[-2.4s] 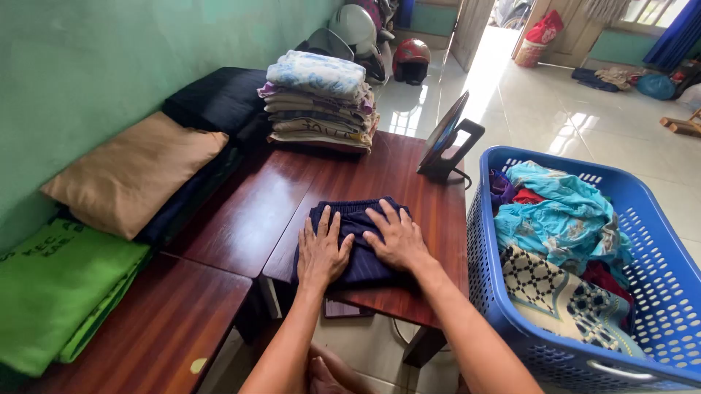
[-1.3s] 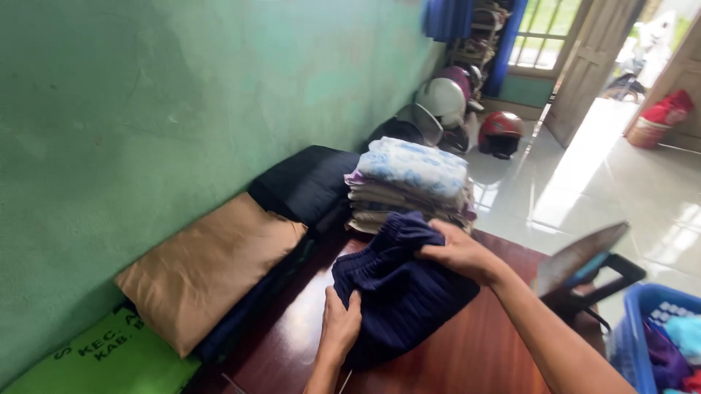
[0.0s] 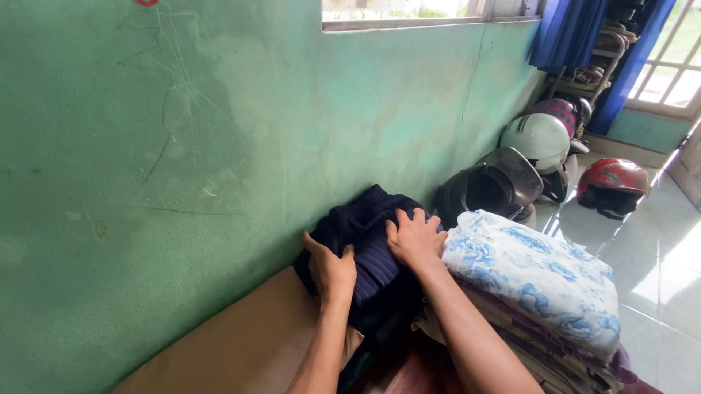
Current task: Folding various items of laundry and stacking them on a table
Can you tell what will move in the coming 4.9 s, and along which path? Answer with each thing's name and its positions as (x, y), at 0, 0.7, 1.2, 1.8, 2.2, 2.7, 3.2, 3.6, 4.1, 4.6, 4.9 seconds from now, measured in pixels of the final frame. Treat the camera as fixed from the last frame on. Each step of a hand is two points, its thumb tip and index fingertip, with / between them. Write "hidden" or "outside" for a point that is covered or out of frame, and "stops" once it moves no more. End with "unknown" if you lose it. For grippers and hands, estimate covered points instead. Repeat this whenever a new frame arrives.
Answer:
navy blue shorts: (367, 243) (384, 238) (412, 275) stops
left hand: (350, 243)/(302, 234) (385, 282)/(356, 253) outside unknown
right hand: (389, 225)/(399, 211) (401, 267)/(409, 236) outside unknown

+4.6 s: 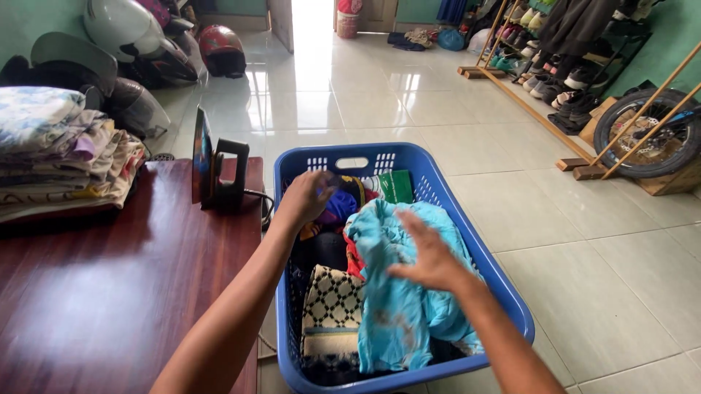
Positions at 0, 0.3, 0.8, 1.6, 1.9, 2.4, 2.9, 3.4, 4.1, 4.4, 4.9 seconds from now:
blue and purple football jersey: (337, 205) (321, 203) (340, 122) (451, 235) (350, 205) (76, 257) (9, 284) outside (94, 331) (59, 333) outside
turquoise floral garment: (407, 279) (418, 255) (404, 258) (393, 275) stops
left hand: (335, 190)/(331, 176) (309, 227)/(299, 188) (312, 105)/(311, 89) (329, 236)/(345, 227) (205, 177)/(219, 143) outside outside outside outside outside outside
right hand: (388, 272)/(395, 207) (442, 219)/(451, 206) (408, 235)/(418, 211) (544, 213)/(555, 199) (464, 214)/(473, 192) (260, 199)/(256, 188) (254, 222)/(243, 223) (236, 213)/(227, 199) (233, 295)/(234, 284) (228, 241)/(226, 243) (182, 222)/(191, 202)

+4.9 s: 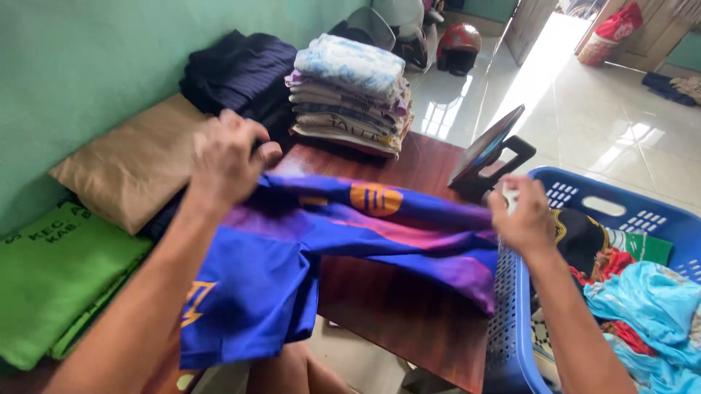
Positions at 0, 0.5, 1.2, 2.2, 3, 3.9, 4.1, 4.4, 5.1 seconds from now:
blue and purple football jersey: (340, 232) (342, 233) (351, 245) (318, 229) (326, 182) (332, 222) (324, 223) (321, 234) (333, 248)
left hand: (278, 148)/(263, 138) (309, 338)/(289, 265) (256, 276)/(262, 263) (225, 137)/(233, 119) (208, 80)/(219, 72) (267, 235)/(262, 211) (277, 220)/(262, 197) (244, 204)/(232, 188) (243, 233)/(225, 229)
right hand: (495, 194)/(506, 180) (456, 262)/(456, 252) (301, 305)/(290, 256) (512, 247)/(494, 226) (534, 238)/(492, 216) (457, 251)/(457, 246) (448, 265)/(447, 237) (408, 232)/(406, 207) (401, 228)/(414, 206)

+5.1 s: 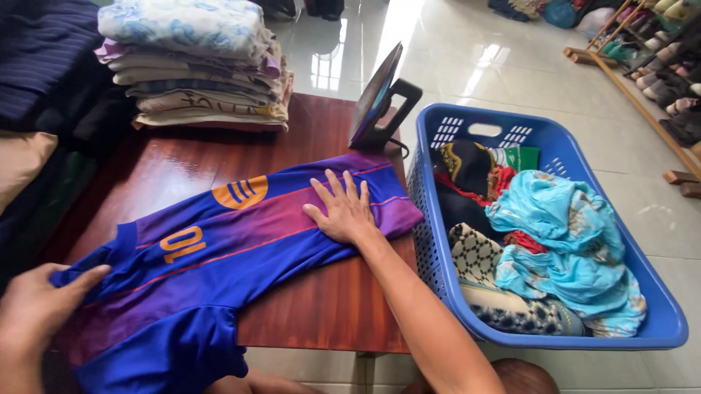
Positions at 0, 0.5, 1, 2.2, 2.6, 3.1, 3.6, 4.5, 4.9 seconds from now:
blue and purple football jersey: (235, 252) (239, 251) (248, 258) (255, 245) (243, 257) (256, 259) (254, 254) (279, 242) (311, 219)
left hand: (102, 273)/(72, 276) (87, 317)/(61, 296) (153, 361)/(127, 349) (122, 339)/(94, 301) (103, 322)/(60, 299) (96, 272)/(76, 254) outside (151, 167)/(154, 191) (203, 197)/(188, 190)
right hand: (307, 207)/(316, 177) (297, 211)/(302, 179) (217, 351)/(185, 347) (196, 240)/(205, 272) (258, 245)/(261, 212) (217, 232)/(209, 210) (191, 236)/(191, 201) (170, 190)/(168, 176) (332, 200)/(329, 196)

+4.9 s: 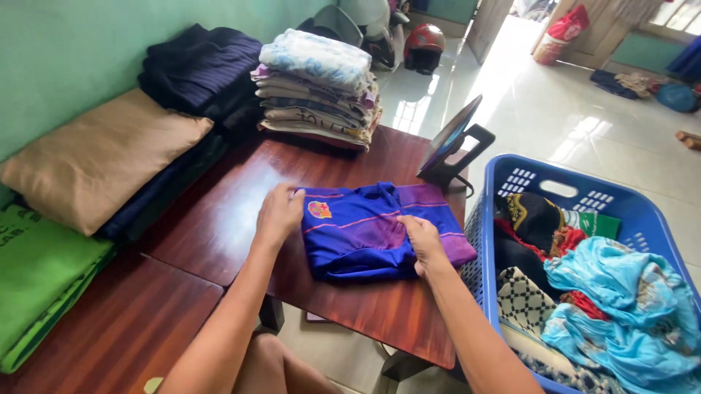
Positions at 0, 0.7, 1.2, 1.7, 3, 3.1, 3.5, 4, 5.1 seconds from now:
blue and purple football jersey: (378, 230) (349, 235) (332, 229) (327, 230) (346, 242) (346, 237) (345, 230) (349, 237) (352, 236)
left hand: (303, 191)/(293, 184) (285, 243)/(289, 230) (310, 251)/(300, 222) (301, 201)/(295, 188) (308, 201)/(292, 207) (311, 210)/(300, 217) (295, 220)/(280, 229) (297, 239)/(288, 246) (344, 226)/(324, 203)
right hand: (398, 218)/(395, 216) (362, 226)/(371, 202) (358, 228)/(363, 206) (370, 197)/(373, 207) (382, 211)/(397, 222) (376, 216)/(390, 221) (421, 217)/(424, 233) (409, 241)/(403, 243) (368, 218)/(391, 197)

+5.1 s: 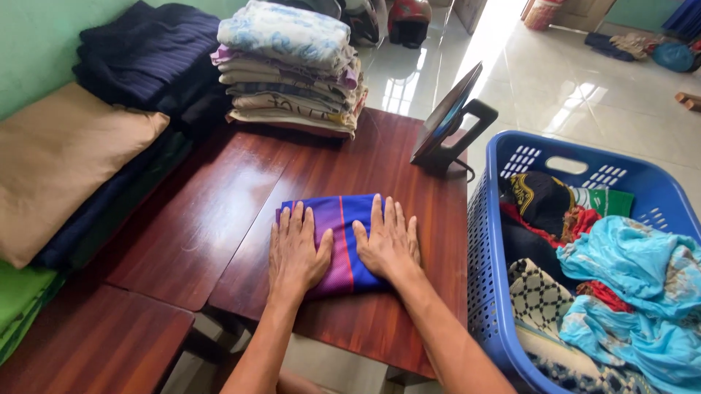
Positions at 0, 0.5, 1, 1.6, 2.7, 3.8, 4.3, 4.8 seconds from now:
blue and purple football jersey: (340, 243) (347, 254) (339, 260) (335, 275) (337, 309) (138, 318) outside outside
left hand: (329, 233)/(305, 208) (301, 280)/(288, 246) (285, 217)/(273, 197) (314, 268)/(287, 235) (232, 265)/(222, 253) (65, 302)/(35, 291) outside outside
right hand: (356, 222)/(382, 195) (379, 299)/(371, 251) (402, 221)/(397, 189) (373, 270)/(389, 232) (310, 375)/(306, 329) (147, 276)/(151, 260) outside/(2, 292) outside

